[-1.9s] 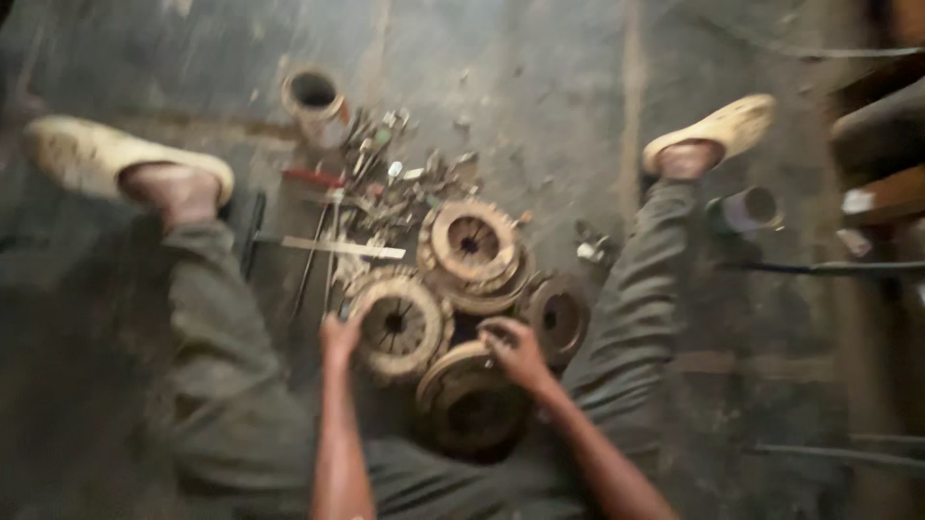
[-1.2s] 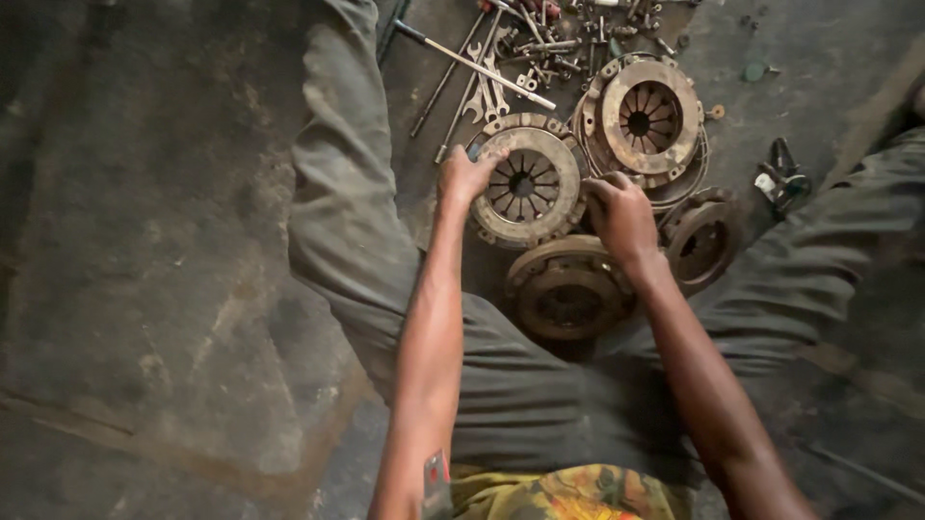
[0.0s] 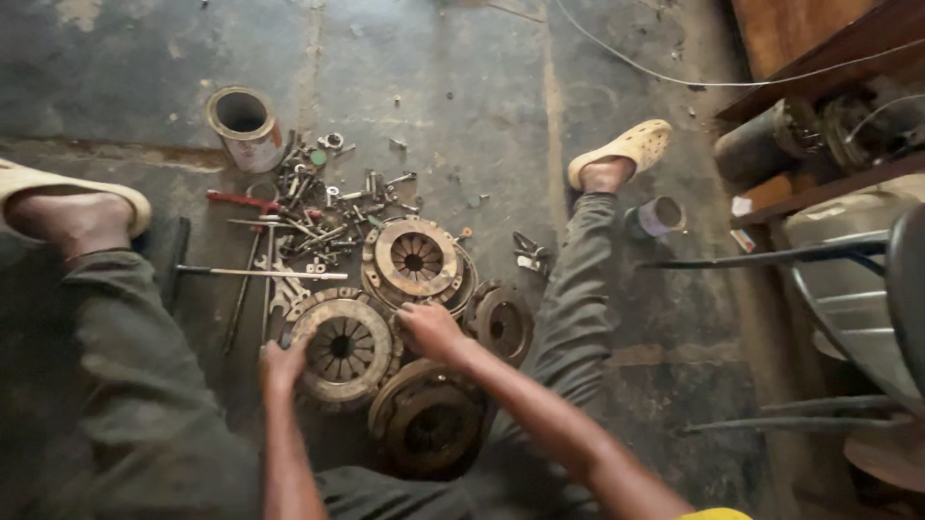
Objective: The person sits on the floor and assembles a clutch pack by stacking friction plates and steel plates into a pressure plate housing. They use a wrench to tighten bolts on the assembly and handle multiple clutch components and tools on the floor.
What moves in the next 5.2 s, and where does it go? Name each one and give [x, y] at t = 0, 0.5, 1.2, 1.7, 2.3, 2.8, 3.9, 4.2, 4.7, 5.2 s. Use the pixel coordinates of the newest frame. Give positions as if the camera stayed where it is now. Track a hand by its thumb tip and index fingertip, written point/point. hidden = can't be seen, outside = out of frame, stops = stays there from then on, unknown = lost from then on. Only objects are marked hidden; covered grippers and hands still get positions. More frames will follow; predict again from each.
grey clutch pressure plate: [341, 347] [349, 333] [350, 330] [345, 331] [345, 326] [346, 326] [349, 330] [352, 333] [343, 340] [346, 314]
left hand: [314, 331]/[279, 347] [325, 317]/[294, 330] [329, 313]/[297, 329] [328, 313]/[297, 328] [330, 312]/[300, 327] [330, 312]/[300, 329] [328, 316]/[292, 324] [330, 317]/[297, 323] [315, 302]/[287, 314] [257, 318]/[226, 301]
right hand: [400, 337]/[403, 326] [410, 324]/[409, 312] [412, 336]/[412, 317] [406, 310]/[400, 305] [408, 332]/[422, 319] [407, 317]/[410, 309] [408, 328]/[407, 293] [432, 314]/[441, 281] [448, 310]/[454, 287] [436, 289]/[438, 266]

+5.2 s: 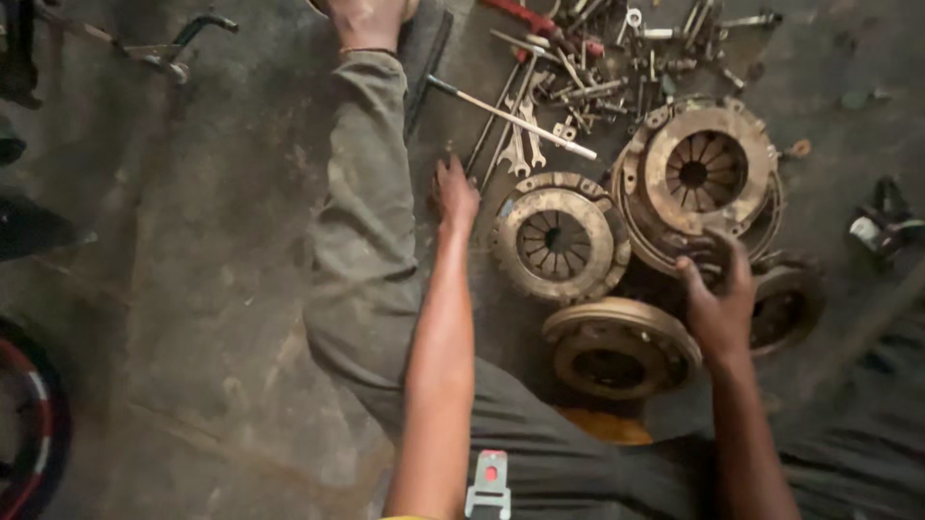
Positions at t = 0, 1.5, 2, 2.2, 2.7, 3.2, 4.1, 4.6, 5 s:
T-handle socket wrench: [509, 117] [502, 126] [469, 100] [452, 98] [436, 130] [449, 154] stops
shiny open-ended spanner: [532, 137] [532, 137] [532, 137] [532, 137] [532, 137] [521, 126] [516, 135] [632, 340] [655, 292]
left hand: [471, 179]/[449, 150] [489, 111]/[484, 111] [476, 110]/[469, 86] [464, 107]/[460, 89] [441, 120]/[435, 124] [523, 144]/[510, 141] [496, 154]/[493, 154] [603, 324]/[620, 316] [604, 272]/[591, 194]
right hand: [679, 262]/[702, 233] [723, 256]/[733, 234] [730, 248]/[742, 224] [713, 254]/[724, 231] [684, 240]/[693, 220] [683, 239]/[692, 219] [674, 253]/[681, 231] [634, 346]/[615, 329] [656, 300]/[656, 282]

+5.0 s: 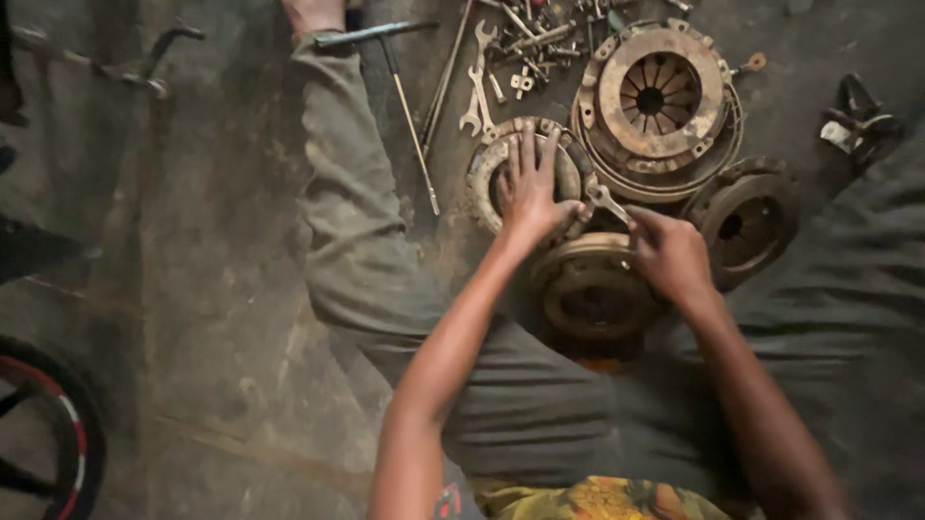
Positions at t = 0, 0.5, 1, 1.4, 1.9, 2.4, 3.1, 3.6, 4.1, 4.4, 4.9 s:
shiny open-ended spanner: [630, 221] [633, 221] [640, 198] [634, 160] [641, 211] [640, 212] [648, 184] [635, 152] [678, 195] [670, 234] [665, 227]
large dull open-ended spanner: [476, 90] [476, 90] [476, 90] [476, 90] [476, 90] [476, 90] [476, 90] [476, 90] [476, 90] [468, 65] [436, 138]
left hand: [580, 210]/[552, 130] [585, 213]/[560, 130] [587, 196]/[555, 127] [586, 189]/[555, 128] [590, 188]/[558, 126] [583, 183]/[548, 123] [588, 200]/[555, 125] [590, 197]/[556, 122] [455, 108]/[445, 104] [464, 109]/[457, 103] [441, 122]/[431, 135]
right hand: [633, 229]/[631, 210] [634, 225]/[632, 207] [635, 205]/[632, 195] [626, 172]/[633, 156] [635, 211]/[636, 202] [643, 213]/[646, 200] [652, 186]/[677, 175] [637, 153]/[645, 136] [682, 192]/[689, 193] [674, 232]/[676, 220] [660, 225]/[659, 212]

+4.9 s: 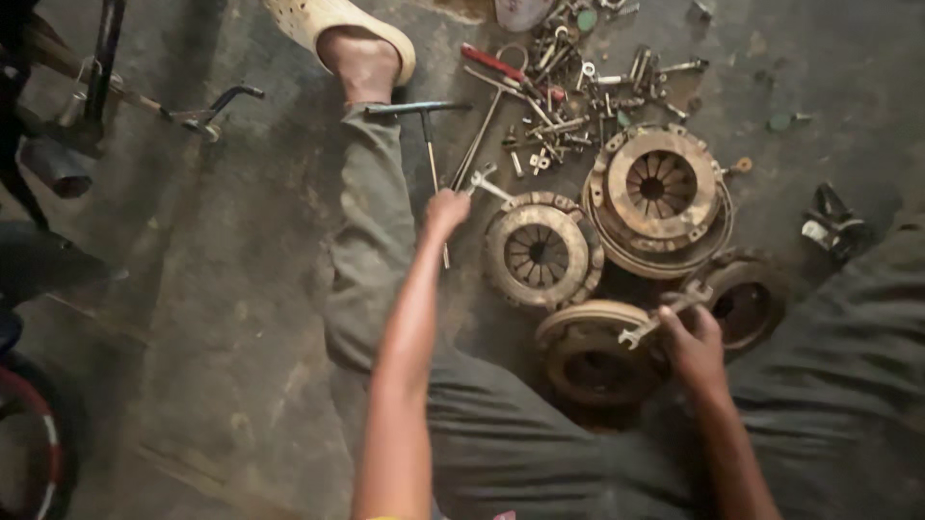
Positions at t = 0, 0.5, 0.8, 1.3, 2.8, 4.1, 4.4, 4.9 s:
shiny open-ended spanner: [665, 315] [608, 297] [631, 281] [623, 285] [631, 289] [636, 285] [627, 287] [633, 290]
large dull open-ended spanner: [460, 207] [476, 238] [486, 230] [475, 226] [482, 232] stops
small open-ended spanner: [494, 189] [513, 179] stops
left hand: [467, 193]/[455, 203] [470, 256]/[462, 251] [478, 256]/[472, 250] [488, 240]/[472, 231] [521, 231]/[508, 239] stops
right hand: [660, 311]/[660, 299] [581, 305]/[589, 299] [604, 279]/[611, 263] [616, 284]/[607, 267] [606, 286]/[605, 266] [609, 286]/[613, 262] [612, 283]/[603, 268] [615, 287]/[608, 269]

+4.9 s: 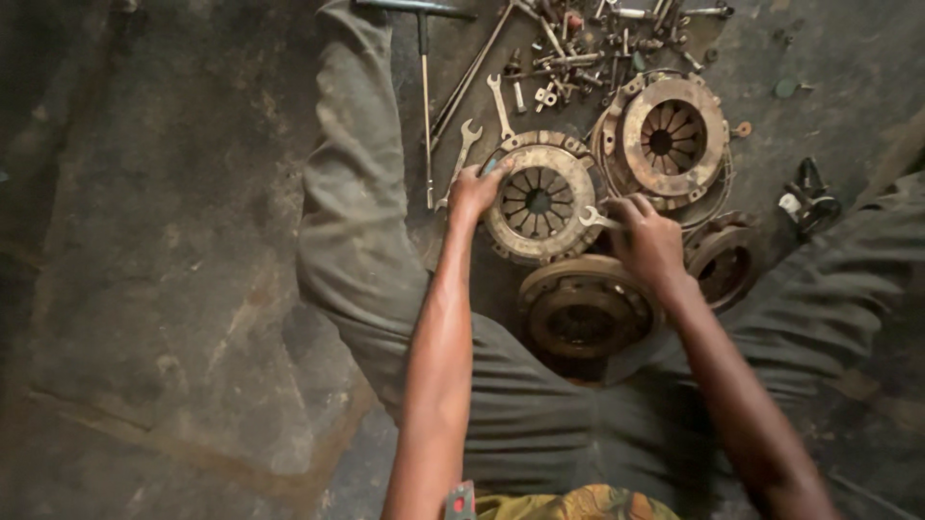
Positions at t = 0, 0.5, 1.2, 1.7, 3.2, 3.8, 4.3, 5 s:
shiny open-ended spanner: [629, 228] [623, 230] [633, 221] [634, 215] [630, 55] hidden hidden hidden
large dull open-ended spanner: [461, 159] [461, 159] [461, 159] [461, 159] hidden [498, 93] [497, 92] [469, 147]
left hand: [509, 163]/[491, 174] [509, 165]/[490, 175] [516, 167]/[484, 179] [517, 166]/[489, 176] [502, 78]/[481, 63] [497, 74]/[504, 85] [500, 73]/[508, 85] [483, 156]/[469, 150]
right hand: [610, 224]/[605, 205] [606, 226]/[606, 206] [621, 219]/[610, 203] [619, 206]/[611, 193] [625, 70]/[635, 46] outside outside [612, 29]/[625, 25]

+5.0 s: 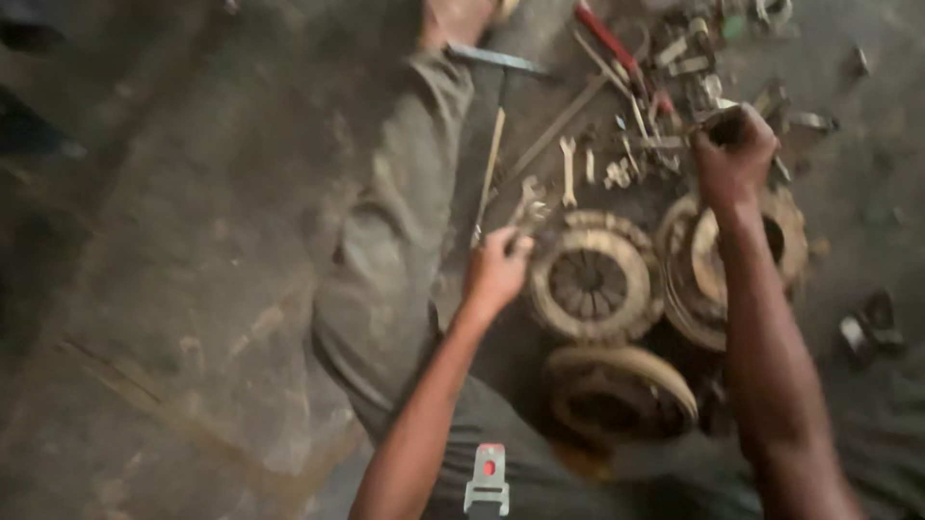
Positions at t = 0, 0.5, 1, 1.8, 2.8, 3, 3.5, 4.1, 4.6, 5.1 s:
large dull open-ended spanner: [517, 220] [511, 227] [515, 226] [521, 224] [516, 239] stops
left hand: [530, 233]/[517, 222] [514, 239]/[512, 239] [475, 234]/[471, 241] [567, 229]/[531, 228] [584, 257]/[529, 234] [584, 257]/[529, 234] [588, 256]/[527, 230] [585, 257]/[534, 238] stops
right hand: [695, 138]/[710, 137] [616, 225]/[624, 201] [524, 201]/[529, 202] [696, 332]/[699, 321] [668, 327]/[671, 316] [666, 328]/[665, 316] [668, 335]/[674, 319] stops

